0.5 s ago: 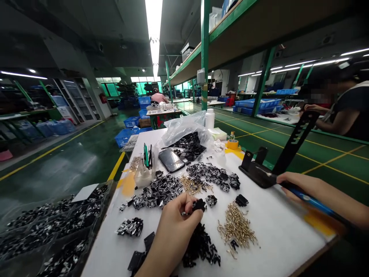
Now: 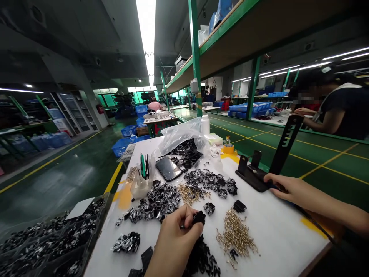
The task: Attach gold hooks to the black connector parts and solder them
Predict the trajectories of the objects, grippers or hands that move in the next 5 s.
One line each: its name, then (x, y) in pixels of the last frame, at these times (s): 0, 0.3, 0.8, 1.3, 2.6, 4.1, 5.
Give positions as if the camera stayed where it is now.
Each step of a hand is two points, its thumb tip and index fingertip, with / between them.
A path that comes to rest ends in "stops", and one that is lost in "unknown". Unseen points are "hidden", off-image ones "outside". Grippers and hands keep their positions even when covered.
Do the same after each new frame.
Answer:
blue and black soldering iron: (278, 185) (272, 181) (264, 180) stops
black connector part: (199, 219) (199, 219) (195, 220) (146, 210) (133, 234) stops
black connector part: hidden hidden hidden hidden (202, 226) (204, 216) (199, 214)
left hand: (198, 224)/(186, 230) (199, 226)/(187, 230) (193, 226)/(188, 229) (154, 207)/(152, 204) (205, 231)/(206, 215) (201, 210)/(205, 206) (207, 219)/(203, 210)
right hand: (271, 187)/(264, 183) (269, 181)/(271, 181) (202, 217)/(198, 216) (213, 213)/(207, 210) (216, 239)/(200, 217) (213, 212)/(205, 210) (213, 200)/(204, 192)

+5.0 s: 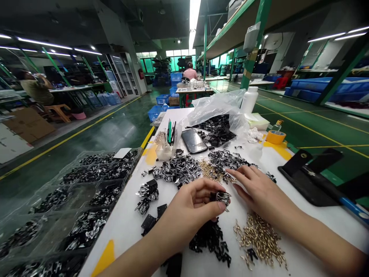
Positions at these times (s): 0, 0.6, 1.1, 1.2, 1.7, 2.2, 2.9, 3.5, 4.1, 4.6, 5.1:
black connector part: (221, 198) (221, 198) (219, 196) (219, 194) (222, 192) (216, 187) (217, 203) (223, 198) (225, 199) (224, 202) (231, 202)
small gold hook: hidden hidden (233, 182) (233, 183) (233, 197) (233, 201) (232, 206) (232, 198) (233, 199) (231, 203) hidden
left hand: (230, 207)/(227, 195) (230, 205)/(234, 195) (227, 201)/(227, 193) (226, 200)/(227, 192) (221, 193)/(224, 181) (216, 187)/(219, 179) (230, 206)/(228, 198) (228, 202)/(230, 190) (232, 208)/(225, 195) (224, 210)/(229, 202) (230, 199)/(235, 196)
right hand: (236, 185)/(228, 174) (237, 186)/(236, 189) (241, 186)/(239, 191) (239, 187)/(239, 192) (238, 199)/(235, 198) (240, 198)/(235, 200) (235, 200)/(237, 209) (239, 199)/(234, 195) (237, 199)/(241, 206) (233, 202)/(238, 211) (237, 205)/(242, 213)

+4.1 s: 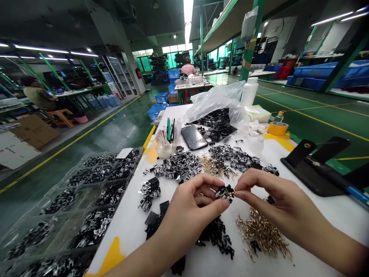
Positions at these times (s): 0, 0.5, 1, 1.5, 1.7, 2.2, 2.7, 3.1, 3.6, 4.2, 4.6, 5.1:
black connector part: (225, 193) (224, 196) (230, 196) (231, 202) (230, 202) (233, 202) (231, 197) (236, 202) stops
left hand: (232, 202)/(225, 189) (224, 204)/(229, 196) (229, 193)/(234, 190) (230, 194)/(235, 195) (230, 195)/(234, 194) (232, 197)/(233, 193) (232, 201)/(232, 182) (228, 210)/(234, 201) (228, 215)/(241, 208) (227, 210)/(239, 210) (224, 211)/(239, 212) (225, 215)/(230, 227)
right hand: (237, 193)/(242, 199) (233, 196)/(238, 204) (237, 198)/(243, 206) (239, 198)/(241, 202) (238, 199)/(242, 205) (236, 195)/(238, 200) (241, 214)/(229, 195) (242, 207)/(237, 200) (252, 212)/(243, 213) (259, 215)/(245, 215) (258, 216)/(244, 214) (256, 214)/(244, 213)

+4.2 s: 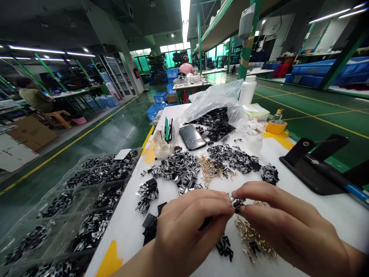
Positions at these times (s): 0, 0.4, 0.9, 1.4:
left hand: (225, 213)/(236, 213) (222, 214)/(237, 216) (223, 218)/(228, 232) (222, 214)/(239, 221)
right hand: (257, 218)/(244, 217) (256, 218)/(242, 217) (254, 216)/(242, 215) (253, 213)/(240, 209)

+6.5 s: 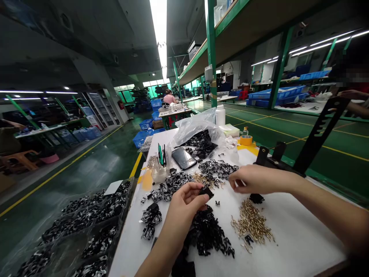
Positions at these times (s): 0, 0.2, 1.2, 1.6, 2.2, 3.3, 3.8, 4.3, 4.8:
black connector part: (206, 193) (209, 193) (206, 192) (204, 189) (213, 195) (214, 194) (219, 199) stops
left hand: (210, 194)/(205, 189) (212, 194)/(206, 189) (207, 187)/(207, 191) (210, 192)/(202, 182) (219, 200)/(216, 188) (218, 199)/(216, 187) (223, 205)/(220, 194) (223, 203)/(218, 194) (219, 205)/(219, 196)
right hand: (237, 186)/(238, 188) (245, 212)/(239, 204) (240, 206)/(241, 212) (228, 190)/(231, 191) (227, 191)/(228, 192) (228, 185)/(230, 189) (223, 193)/(226, 197) (222, 193)/(227, 199) (224, 194)/(228, 201)

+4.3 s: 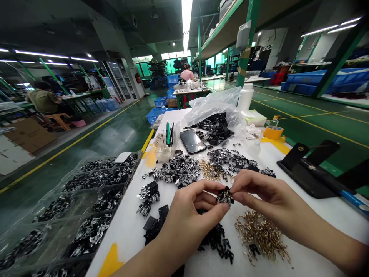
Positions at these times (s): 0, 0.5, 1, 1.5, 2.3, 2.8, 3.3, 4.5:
left hand: (231, 205)/(226, 191) (224, 206)/(227, 194) (226, 208)/(228, 194) (230, 201)/(232, 187) (225, 204)/(234, 190) (232, 206)/(235, 188) (227, 211)/(234, 189) (225, 211)/(235, 188)
right hand: (232, 193)/(236, 200) (234, 195)/(238, 204) (232, 194)/(236, 202) (240, 194)/(239, 192) (242, 198)/(238, 203) (242, 198)/(235, 201) (242, 203)/(233, 206) (241, 204)/(232, 206)

